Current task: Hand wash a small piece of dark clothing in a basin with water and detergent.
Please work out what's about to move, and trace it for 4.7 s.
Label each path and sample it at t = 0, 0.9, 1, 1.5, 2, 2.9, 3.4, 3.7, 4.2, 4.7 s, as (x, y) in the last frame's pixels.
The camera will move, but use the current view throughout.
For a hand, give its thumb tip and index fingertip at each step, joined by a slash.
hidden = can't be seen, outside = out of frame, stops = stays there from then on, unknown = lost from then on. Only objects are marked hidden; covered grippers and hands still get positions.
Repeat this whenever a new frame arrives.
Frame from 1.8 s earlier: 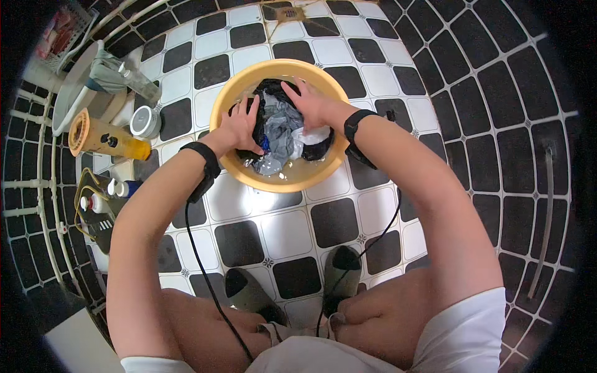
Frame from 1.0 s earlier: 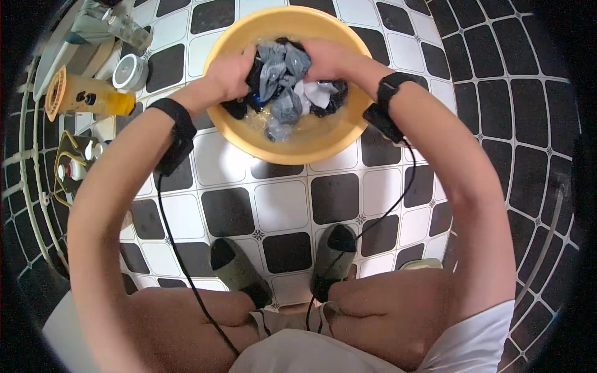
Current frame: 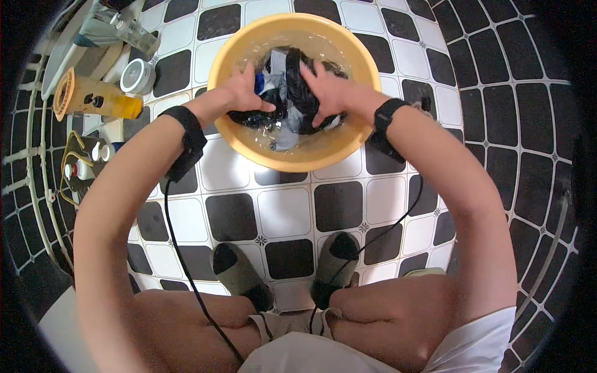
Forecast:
bundle of wet black, grey and white clothes: (287, 93) (287, 89) (291, 93) (289, 92) (288, 100) (298, 93) (296, 91) (295, 90) (301, 102) (301, 102)
left hand: (269, 106)/(247, 67) (262, 102)/(259, 80) (274, 117)/(270, 91) (280, 120)/(253, 65) (264, 120)/(261, 105) (274, 60)/(261, 57) (254, 78)/(254, 62) (258, 86)/(266, 69) (263, 93)/(277, 79) (272, 88)/(267, 78)
right hand: (318, 121)/(304, 60) (317, 96)/(317, 71) (317, 113)/(316, 79) (317, 119)/(296, 57) (303, 101)/(295, 88) (322, 81)/(319, 62) (327, 92)/(321, 75) (330, 85)/(319, 63) (330, 82)/(298, 54) (322, 95)/(318, 80)

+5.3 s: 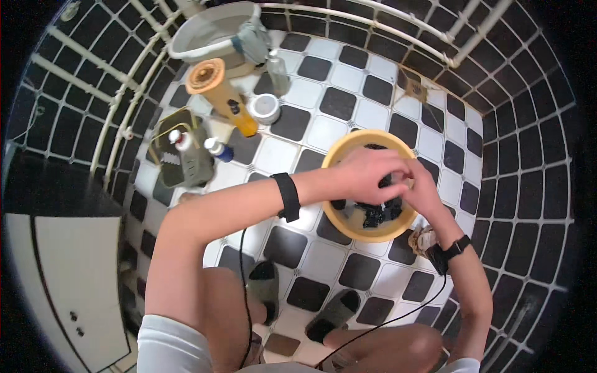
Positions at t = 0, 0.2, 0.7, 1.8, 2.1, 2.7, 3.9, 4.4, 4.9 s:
left hand: (402, 192)/(406, 174) (458, 182)/(459, 106) unknown
right hand: (398, 182)/(398, 162) (417, 157)/(425, 137) unknown

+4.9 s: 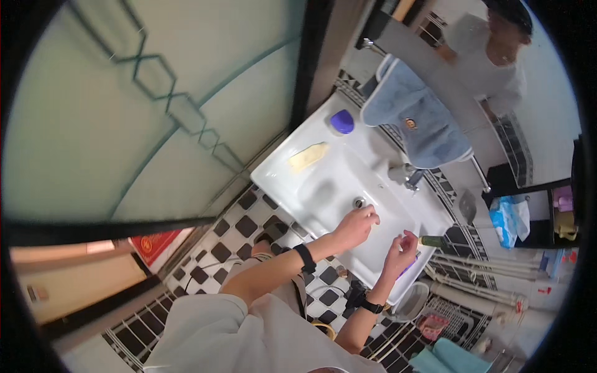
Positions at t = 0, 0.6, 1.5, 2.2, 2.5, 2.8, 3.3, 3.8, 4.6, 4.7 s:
left hand: (365, 232)/(378, 218) (328, 270)/(339, 250) (189, 357)/(189, 358) (96, 264)/(99, 268) (82, 210)/(84, 212) (64, 119)/(60, 124) (68, 49)/(65, 53) (98, 17)/(96, 17) outside outside
right hand: (396, 237)/(404, 233) (339, 257)/(347, 238) (254, 311)/(262, 310) (154, 200)/(156, 200) (124, 149)/(128, 152) (119, 84)/(122, 87) (111, 22)/(114, 22) outside outside outside

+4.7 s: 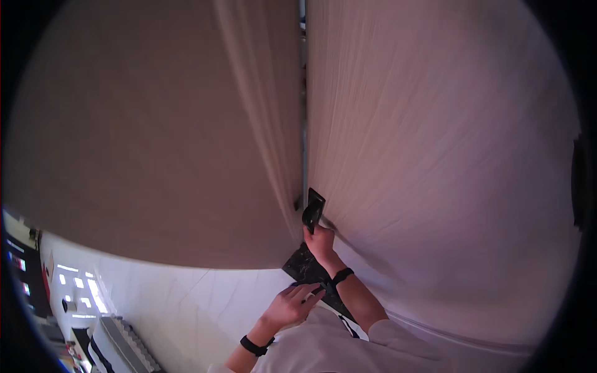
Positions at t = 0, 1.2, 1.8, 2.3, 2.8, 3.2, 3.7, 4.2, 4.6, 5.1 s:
small light wooden stool: hidden (404, 165) (404, 165) (404, 165) (402, 168) (400, 145) (374, 122) (321, 182) (309, 227) (294, 284)
pale wooden door with black handle: (438, 177) (495, 257) (466, 268) (439, 245) (415, 254) (427, 232) (433, 215) (486, 233) (497, 221) (505, 211)
left hand: (310, 300)/(323, 290) (370, 181)/(371, 178) (381, 134)/(381, 134) (400, 155)/(401, 153) (394, 170)/(406, 164) (392, 148)/(405, 142) (371, 133)/(370, 113) (327, 191)/(317, 168) (319, 238)/(293, 224) unknown
right hand: (306, 222)/(311, 222) (457, 183)/(457, 194) (457, 205)/(459, 217) (463, 232)/(462, 241) (474, 219)/(479, 223) (468, 220)/(470, 226) (469, 209)/(468, 218) (466, 195)/(472, 200) (459, 181)/(463, 187) (448, 169)/(451, 177)

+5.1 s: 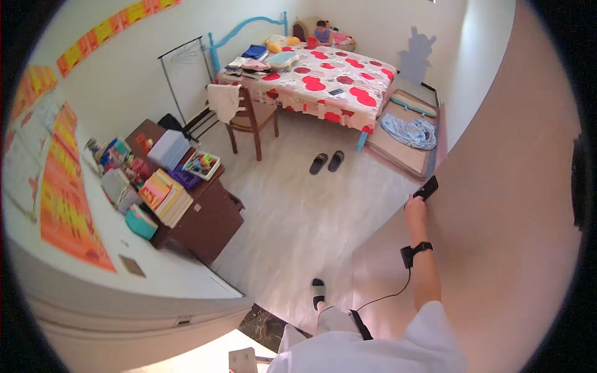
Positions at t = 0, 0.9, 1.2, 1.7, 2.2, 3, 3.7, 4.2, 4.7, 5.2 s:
small light wooden stool: (243, 349) outside outside outside hidden hidden hidden hidden hidden hidden
pale wooden door with black handle: (494, 224) (391, 224) (343, 236) (215, 325) hidden hidden hidden hidden hidden hidden
right hand: (411, 195)/(416, 203) (319, 217)/(329, 221) (290, 218)/(303, 222) (209, 297)/(223, 293) unknown

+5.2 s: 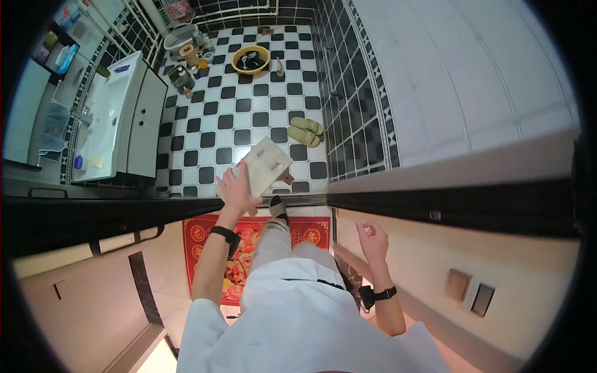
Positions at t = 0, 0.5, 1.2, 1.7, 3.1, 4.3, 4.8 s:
small light wooden stool: (256, 173) (208, 107) (207, 59) (247, 84) (249, 94) stops
left hand: (259, 201)/(241, 160) (209, 131)/(202, 98) (203, 73)/(207, 52) (244, 94)/(247, 78) (208, 45)/(207, 38) unknown
right hand: (359, 224)/(364, 228) (335, 146)/(343, 152) (319, 91)/(324, 96) (319, 69)/(322, 70) (313, 60)/(318, 59) unknown

